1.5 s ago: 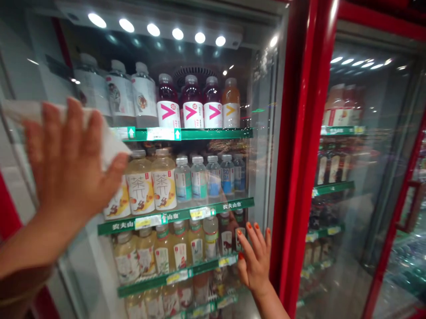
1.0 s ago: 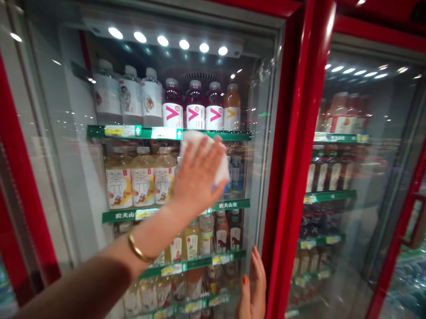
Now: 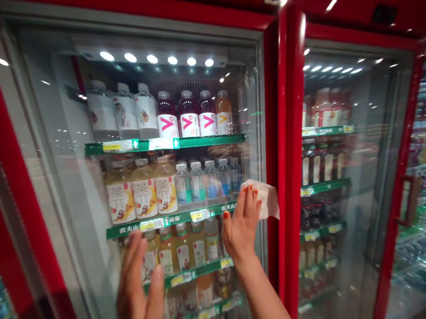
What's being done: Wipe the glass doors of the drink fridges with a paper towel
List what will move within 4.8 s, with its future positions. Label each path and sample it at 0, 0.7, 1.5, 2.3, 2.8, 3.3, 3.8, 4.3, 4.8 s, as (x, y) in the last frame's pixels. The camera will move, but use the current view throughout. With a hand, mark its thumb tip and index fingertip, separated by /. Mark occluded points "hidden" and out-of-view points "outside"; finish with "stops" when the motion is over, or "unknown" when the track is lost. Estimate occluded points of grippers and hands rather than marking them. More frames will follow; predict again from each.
white paper towel: (261, 200) (243, 261) (251, 197) (215, 183) (223, 119) (217, 114) (128, 127) (93, 179) (192, 243)
left hand: (161, 262)/(145, 237) (147, 258)/(128, 243) stops
right hand: (215, 221)/(233, 199) (213, 270)/(222, 253) (223, 205)/(238, 183) (193, 199)/(193, 171) (196, 153)/(200, 123) (189, 135)/(201, 103) (106, 182)/(90, 145) (62, 217)/(48, 183) (182, 254)/(174, 233)

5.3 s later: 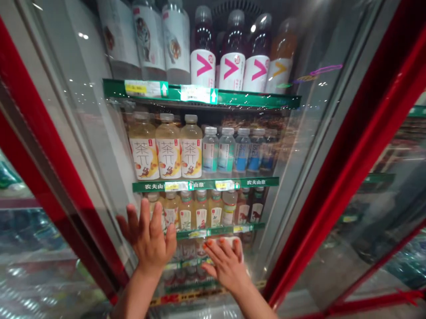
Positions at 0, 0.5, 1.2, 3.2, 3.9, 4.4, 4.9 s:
white paper towel: (225, 248) (222, 251) (201, 251) (220, 284) (262, 293) (260, 284) (252, 284)
left hand: (171, 220)/(159, 205) (161, 224)/(159, 209) (162, 242)/(159, 235) (182, 285)/(177, 284) (186, 286)/(180, 291) (186, 292)/(179, 291) (187, 291)/(179, 282)
right hand: (217, 250)/(212, 234) (205, 257)/(205, 241) (191, 257)/(191, 242) (203, 292)/(202, 284) (246, 286)/(256, 281) (242, 280)/(254, 269) (232, 284)/(242, 271)

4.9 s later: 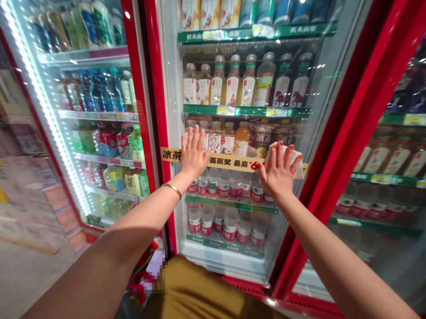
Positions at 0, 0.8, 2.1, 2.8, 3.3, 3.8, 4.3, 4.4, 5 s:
white paper towel: (286, 159) (286, 161) (293, 131) (200, 146) (202, 116) (286, 167) (281, 196) (244, 209) (242, 180)
left hand: (209, 151)/(203, 130) (209, 151)/(203, 131) (203, 151)/(200, 133) (192, 159)/(178, 143) (192, 161)/(182, 144) (200, 160)/(201, 143) (200, 160)/(201, 144) (201, 160)/(201, 144) (197, 164)/(197, 149)
right hand: (259, 165)/(274, 146) (259, 166)/(273, 148) (261, 139)/(277, 115) (189, 157)/(178, 149) (187, 136)/(177, 119) (259, 173)/(269, 156) (257, 202)/(269, 188) (233, 213)/(231, 197) (223, 190)/(217, 175)

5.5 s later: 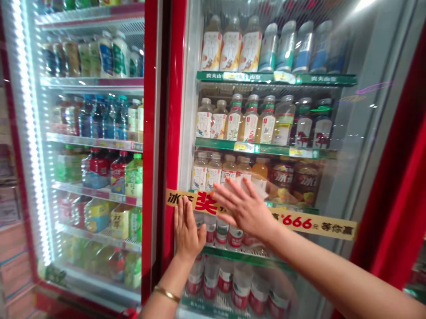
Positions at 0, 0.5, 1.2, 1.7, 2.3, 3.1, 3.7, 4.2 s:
white paper towel: (241, 193) (220, 175) (284, 271) (309, 234) (334, 183) (274, 180) (300, 159) (227, 192)
left hand: (203, 223)/(189, 204) (201, 230)/(186, 210) (210, 227)/(211, 211) (211, 227)/(212, 212) (212, 227)/(211, 212) (211, 228)/(210, 212) (205, 227)/(210, 211) (234, 219)/(238, 195)
right hand: (219, 216)/(208, 195) (198, 200)/(189, 180) (276, 272)/(258, 261) (278, 235)/(281, 215) (297, 182)/(327, 164) (245, 191)/(246, 167) (259, 162)/(274, 138) (266, 212)/(271, 189)

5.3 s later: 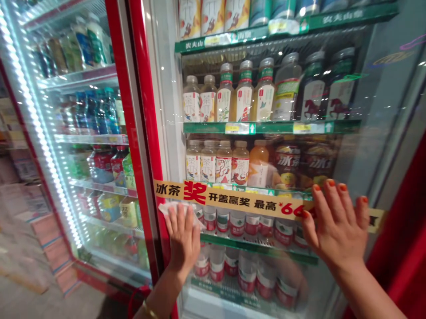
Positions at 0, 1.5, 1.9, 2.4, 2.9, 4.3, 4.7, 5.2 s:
white paper towel: (180, 215) (192, 197) (176, 211) (182, 209) (207, 197) (198, 202) (182, 188) (181, 196)
left hand: (203, 230)/(195, 212) (212, 212)/(205, 193) (202, 229)/(192, 212) (206, 225)/(193, 207) (226, 215)/(217, 193) (232, 220)/(209, 194) (215, 199)/(190, 179) (215, 203)/(190, 185)

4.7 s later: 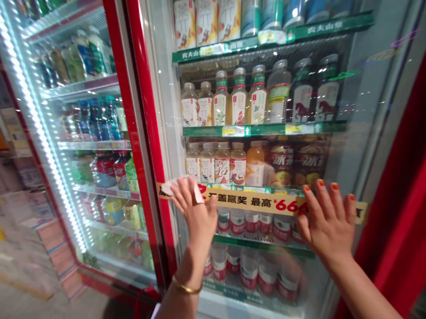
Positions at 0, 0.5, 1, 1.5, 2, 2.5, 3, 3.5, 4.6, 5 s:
white paper towel: (183, 190) (182, 197) (209, 209) (194, 201) (218, 203) (297, 208) (278, 226) (297, 266) (331, 213) (333, 212)
left hand: (215, 198)/(191, 181) (215, 203)/(190, 186) (231, 222)/(207, 198) (225, 209)/(201, 191) (248, 218)/(235, 192) (293, 232)/(285, 203) (208, 216)/(207, 202) stops
right hand: (297, 210)/(306, 190) (299, 213)/(307, 192) (298, 213)/(307, 193) (302, 213)/(307, 193) (349, 261)/(342, 232) (331, 252)/(333, 207) (256, 239)/(252, 218) (260, 266)/(268, 245) (282, 221)/(307, 203) (288, 216)/(311, 199)

